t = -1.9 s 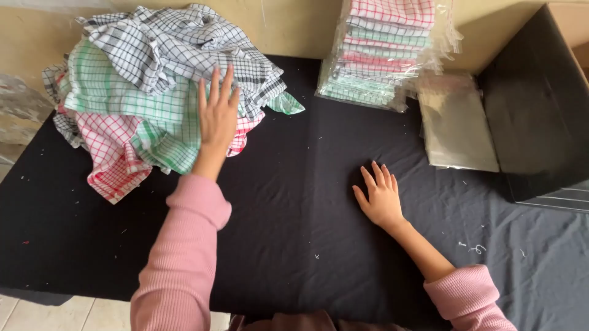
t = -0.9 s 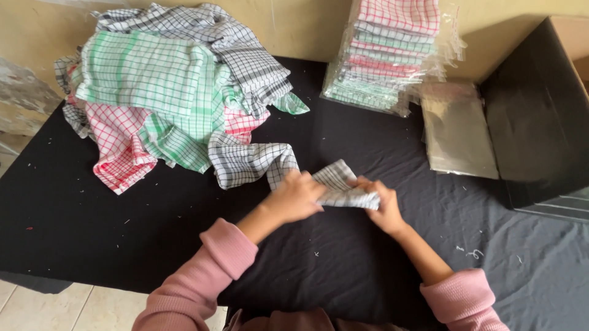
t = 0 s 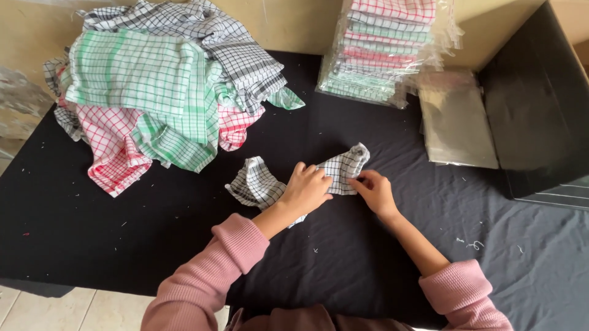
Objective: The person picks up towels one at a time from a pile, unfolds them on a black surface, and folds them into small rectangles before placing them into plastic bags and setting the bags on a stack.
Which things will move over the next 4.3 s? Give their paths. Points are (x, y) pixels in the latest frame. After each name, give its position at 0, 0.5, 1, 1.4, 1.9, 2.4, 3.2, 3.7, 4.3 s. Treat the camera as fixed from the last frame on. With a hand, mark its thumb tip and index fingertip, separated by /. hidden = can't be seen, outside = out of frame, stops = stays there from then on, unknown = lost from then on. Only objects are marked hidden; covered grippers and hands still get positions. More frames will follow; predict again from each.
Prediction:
black-and-white checked towel: (294, 184) (312, 170) (311, 178) (312, 153) (330, 154) (352, 155) (322, 189) (322, 188) (323, 195)
left hand: (330, 196)/(329, 182) (300, 148)/(306, 146) (312, 179)/(292, 139) (240, 128)/(249, 113) (142, 117)/(147, 113) (181, 66)/(186, 63) (238, 167)/(215, 159) (236, 180)/(231, 176) (211, 208)/(210, 201)
right hand: (349, 182)/(355, 176) (389, 160)/(381, 161) (373, 181)/(395, 165) (435, 168)/(431, 149) (528, 154)/(518, 157) (576, 65)/(561, 61) (416, 195)/(430, 181) (429, 184)/(423, 188) (445, 235)/(439, 234)

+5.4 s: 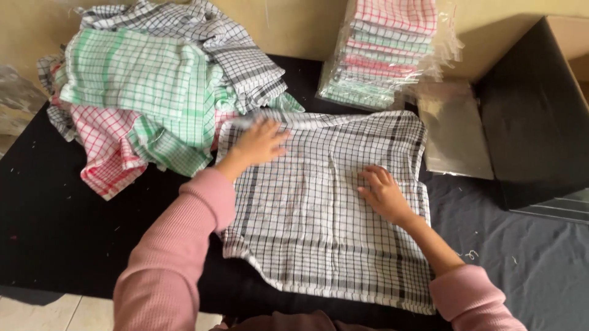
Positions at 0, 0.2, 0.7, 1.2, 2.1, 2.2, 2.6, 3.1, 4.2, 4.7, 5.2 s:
black-and-white checked towel: (327, 207) (325, 200) (323, 197) (323, 197) (325, 168) (327, 166) (324, 162) (323, 160) (327, 193) stops
left hand: (287, 151)/(291, 131) (264, 121)/(269, 103) (294, 192)/(293, 174) (252, 276)/(275, 255) (224, 162)/(227, 154) (226, 154)/(227, 148) (230, 147)/(227, 146) (230, 163)/(210, 172) (311, 234)/(315, 225) (280, 197)/(289, 180) (284, 196)/(286, 174)
right hand: (359, 189)/(360, 173) (370, 187)/(375, 169) (368, 221)/(369, 204) (376, 302)/(355, 264) (433, 193)/(433, 203) (432, 185)/(436, 200) (423, 171)/(431, 183) (421, 190)/(436, 188) (383, 230)/(377, 217) (384, 213)/(385, 195) (363, 215)/(370, 198)

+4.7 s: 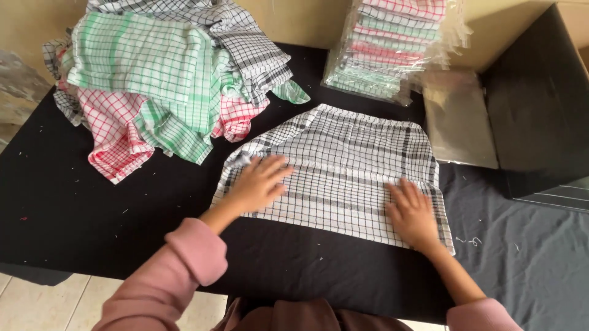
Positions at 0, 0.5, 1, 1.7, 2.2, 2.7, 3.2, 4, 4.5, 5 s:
black-and-white checked towel: (339, 179) (335, 180) (332, 177) (339, 178) (334, 181) (333, 194) (331, 196) (333, 172) (331, 178) (333, 172)
left hand: (284, 185)/(294, 169) (289, 184)/(291, 163) (256, 174)/(257, 153) (281, 117)/(285, 118) (254, 112)/(264, 109) (227, 193)/(243, 186) (225, 197)/(237, 193) (256, 105)/(252, 94) (262, 160)/(259, 153) (261, 146)/(258, 141)
right hand: (387, 203)/(389, 184) (367, 204)/(374, 188) (405, 206)/(409, 185) (409, 131)/(406, 129) (446, 164)/(440, 159) (437, 234)/(414, 218) (437, 241)/(415, 225) (430, 135)/(435, 129) (402, 187)/(406, 182) (408, 177)/(415, 174)

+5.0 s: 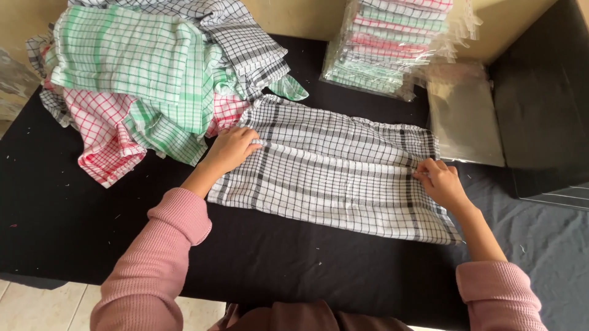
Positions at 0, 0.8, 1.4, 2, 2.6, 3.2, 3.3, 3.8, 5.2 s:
black-and-white checked towel: (335, 171) (335, 172) (338, 177) (332, 190) (330, 190) (333, 192) (333, 192) (333, 189) (336, 178)
left hand: (260, 145)/(258, 139) (255, 176)/(251, 155) (276, 123)/(272, 112) (240, 153)/(243, 148) (214, 197)/(229, 190) (297, 189)/(311, 181) (323, 186)/(338, 175) (246, 159)/(223, 137) (235, 171)/(231, 164)
right hand: (413, 175)/(420, 171) (411, 195)/(421, 177) (401, 134)/(401, 122) (444, 194)/(438, 187) (430, 236)/(423, 227) (370, 195)/(365, 181) (347, 183)/(346, 165) (423, 187)/(451, 177) (443, 187)/(443, 184)

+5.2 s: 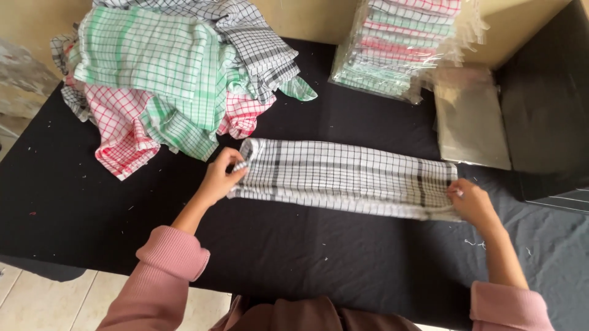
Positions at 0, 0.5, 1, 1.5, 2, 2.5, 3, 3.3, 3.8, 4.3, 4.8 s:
black-and-white checked towel: (345, 178) (347, 180) (341, 179) (350, 181) (376, 186) (381, 184) stops
left hand: (247, 170)/(244, 162) (246, 177)/(256, 159) (248, 178)/(244, 149) (259, 173)/(252, 134) (311, 163)/(317, 133) (320, 191)/(318, 159) (321, 203)/(316, 157) (322, 209)/(316, 158) (315, 153)/(322, 136) (317, 142)/(307, 148) (315, 145)/(321, 135)
right hand: (451, 191)/(451, 188) (272, 175)/(275, 154) (413, 176)/(427, 160) (325, 149)/(319, 136) (360, 135)/(325, 137) (347, 154)/(354, 143) (352, 192)/(349, 171) (357, 189)/(353, 175) (348, 156)/(354, 145) (360, 148)/(359, 141) (357, 149)/(359, 146)

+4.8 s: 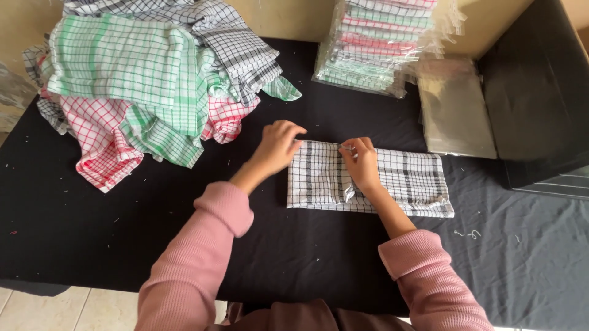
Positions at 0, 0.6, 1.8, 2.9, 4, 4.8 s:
black-and-white checked towel: (370, 179) (370, 179) (392, 179) (394, 180) (396, 179) (382, 180)
left hand: (301, 145)/(307, 135) (325, 199)/(323, 186) (377, 164)/(374, 137) (379, 194)/(383, 174) (374, 198)/(375, 192) (341, 183)/(346, 160)
right hand: (344, 147)/(346, 144) (311, 168)/(316, 150) (391, 149)/(363, 141) (385, 153)/(393, 141) (372, 153)/(374, 134) (351, 171)/(357, 151)

